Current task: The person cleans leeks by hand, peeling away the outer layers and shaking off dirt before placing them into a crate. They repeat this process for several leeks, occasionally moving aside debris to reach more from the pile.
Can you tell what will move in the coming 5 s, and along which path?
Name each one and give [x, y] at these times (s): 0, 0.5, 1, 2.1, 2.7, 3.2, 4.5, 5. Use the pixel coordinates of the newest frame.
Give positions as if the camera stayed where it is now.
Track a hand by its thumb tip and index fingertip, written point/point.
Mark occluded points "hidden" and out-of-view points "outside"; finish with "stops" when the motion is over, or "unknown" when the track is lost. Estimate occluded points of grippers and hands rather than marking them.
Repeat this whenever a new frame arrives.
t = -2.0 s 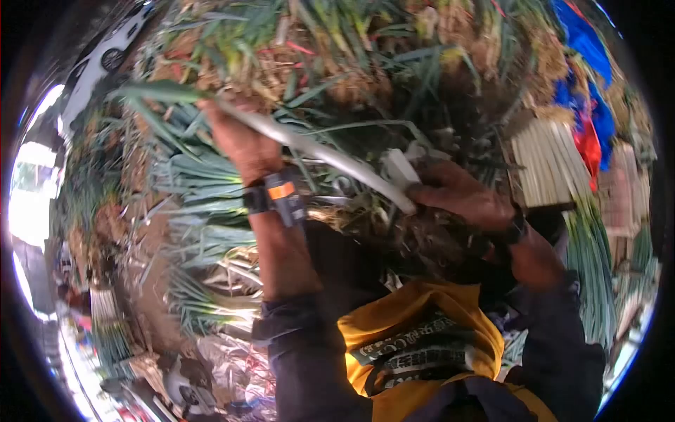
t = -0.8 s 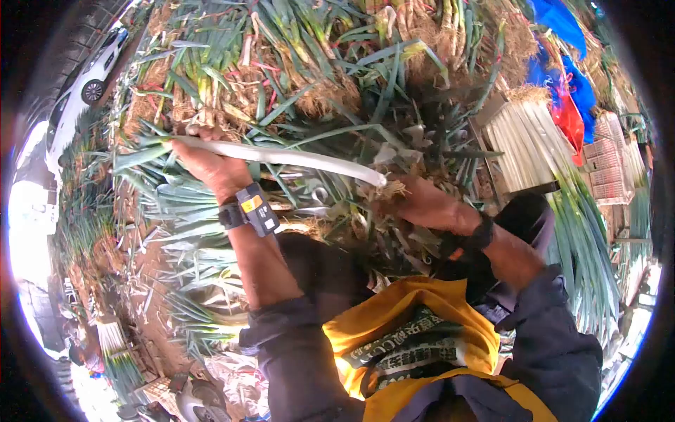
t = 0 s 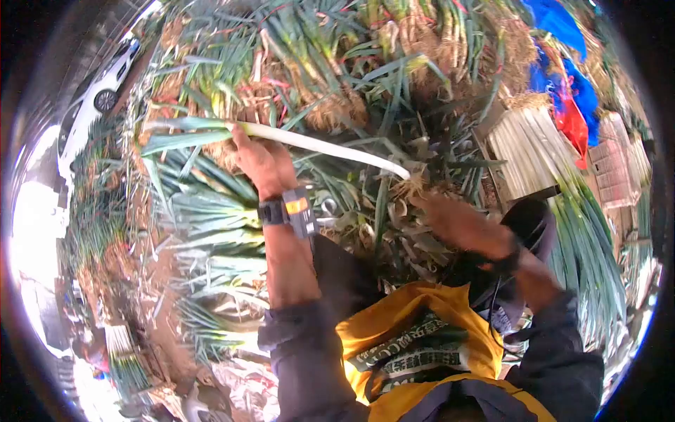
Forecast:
peeled white leek: [280, 136] [374, 92] hidden [565, 194] hidden hidden hidden hidden
thick leek with curved base and bushy roots: hidden hidden hidden hidden hidden [340, 76] [372, 70] [376, 128]
left hand: [236, 126]/[239, 119] [321, 102]/[330, 96] [402, 105]/[410, 104] [533, 140]/[529, 145] [442, 137]/[444, 141] [359, 143]/[368, 141] [325, 118]/[333, 115] [329, 106]/[332, 101]
right hand: [429, 225]/[419, 205] [359, 101]/[356, 89] [621, 75]/[625, 76] [557, 221]/[561, 208] [554, 161]/[551, 146] [360, 100]/[365, 101] [416, 138]/[414, 135] [481, 243]/[482, 208]

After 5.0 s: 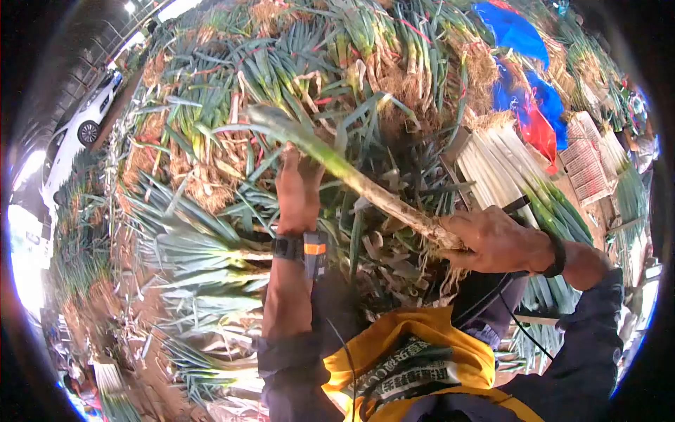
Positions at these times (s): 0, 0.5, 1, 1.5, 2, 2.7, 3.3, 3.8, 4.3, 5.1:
thick leek with curved base and bushy roots: [343, 169] [310, 173] [298, 199] [282, 204] [261, 221] [245, 207] [282, 179] [269, 190] [264, 193] [259, 201]
left hand: [300, 150]/[303, 145] [257, 145]/[268, 134] [247, 156]/[266, 132] [229, 167]/[239, 145] [205, 182]/[217, 162] [192, 180]/[198, 166] [261, 159]/[261, 150] [257, 176]/[244, 158] [229, 169]/[230, 163] [204, 175]/[211, 172]
right hand: [449, 262]/[446, 230] [410, 244]/[403, 224] [294, 152]/[287, 165] [316, 191]/[313, 189] [356, 205]/[345, 191] [377, 218]/[371, 210] [293, 185]/[292, 172] [345, 205]/[313, 190] [335, 230]/[318, 206] [359, 222]/[341, 210]

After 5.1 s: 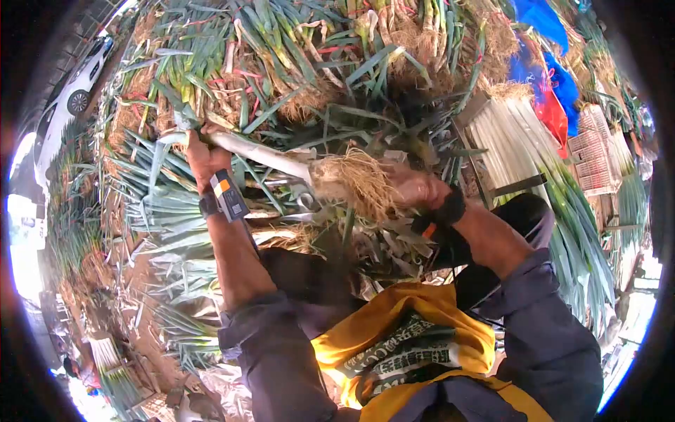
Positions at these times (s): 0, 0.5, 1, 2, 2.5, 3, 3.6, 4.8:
thick leek with curved base and bushy roots: [253, 152] [238, 154] [238, 146] [230, 147] [214, 182] [212, 148] [227, 135] [251, 139]
left hand: [191, 126]/[199, 122] [174, 131]/[187, 124] [172, 128]/[185, 119] [171, 144]/[184, 134] [166, 159]/[179, 154] [162, 134]/[168, 128] [183, 115]/[191, 112] [241, 131]/[216, 117]
right hand: [370, 180]/[348, 165] [368, 222]/[344, 193] [321, 197]/[302, 167] [378, 215]/[364, 192] [358, 231]/[356, 228] [369, 118]/[365, 99] [301, 175]/[304, 167] [305, 187]/[304, 174]

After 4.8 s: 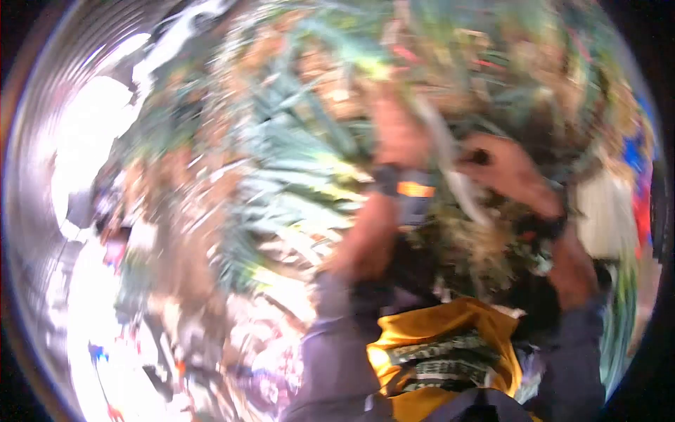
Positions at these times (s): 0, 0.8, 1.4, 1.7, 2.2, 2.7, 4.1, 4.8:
thick leek with curved base and bushy roots: [422, 111] [400, 103] [373, 105] [375, 112] [389, 114] [397, 110] [372, 123] [458, 120]
left hand: [414, 100]/[397, 77] [359, 70]/[376, 66] [334, 70]/[354, 70] [323, 73]/[346, 65] [342, 70]/[359, 55] [365, 75]/[365, 75] [336, 93]/[339, 95] [435, 81]/[437, 70]
right hand: [461, 171]/[461, 160] [479, 171]/[475, 149] [474, 184]/[472, 173] [479, 202]/[480, 186] [460, 207]/[455, 192] [491, 185]/[490, 177] [553, 275]/[545, 268] [466, 130]/[469, 108]

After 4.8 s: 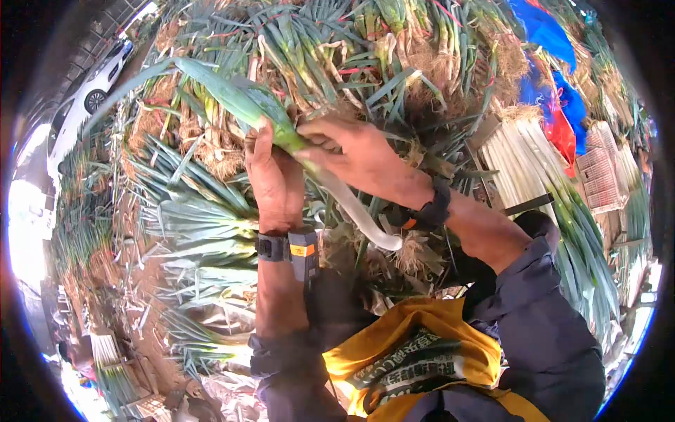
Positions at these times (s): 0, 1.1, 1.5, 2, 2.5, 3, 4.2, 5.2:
thick leek with curved base and bushy roots: [301, 150] [319, 145] [321, 151] [263, 140] [288, 146] [295, 151] [282, 154] [284, 157]
left hand: [267, 123]/[271, 107] [301, 125]/[304, 107] [294, 118]/[300, 105] [230, 130]/[228, 120] [261, 123]/[259, 116] [283, 124]/[275, 115] [253, 118]/[262, 111] [256, 117]/[265, 114]
right hand: [309, 157]/[307, 134] [328, 163]/[336, 146] [349, 167]/[353, 153] [436, 103]/[447, 100] [353, 156]/[347, 131] [306, 163]/[311, 147] [373, 161]/[376, 152] [332, 212]/[331, 201]

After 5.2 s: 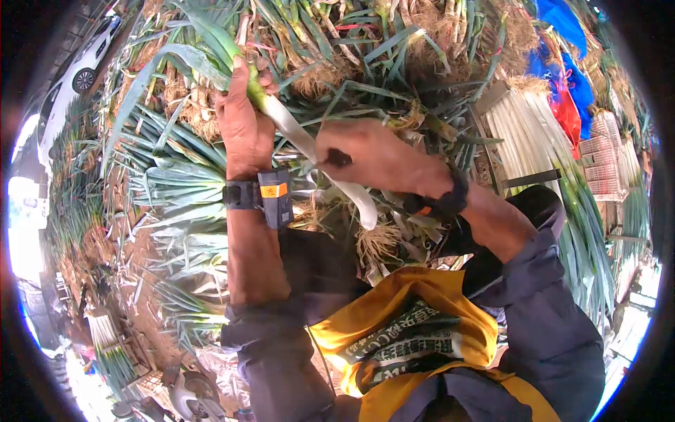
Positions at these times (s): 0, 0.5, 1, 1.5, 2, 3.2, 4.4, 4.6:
thick leek with curved base and bushy roots: [269, 105] [237, 127] [279, 104] [276, 95] [246, 118] [280, 107] [237, 128] [237, 128]
left hand: [239, 63]/[249, 60] [200, 90]/[206, 85] [255, 75]/[254, 68] [246, 68]/[243, 60] [200, 76]/[207, 75] [244, 54]/[228, 55] [161, 98]/[180, 94] [162, 98]/[181, 93]
right hand: [324, 168]/[323, 155] [457, 58]/[455, 52] [322, 143]/[324, 124] [336, 157]/[338, 146] [379, 183]/[386, 171] [383, 181]/[384, 150] [412, 159]/[408, 145] [389, 170]/[377, 138]

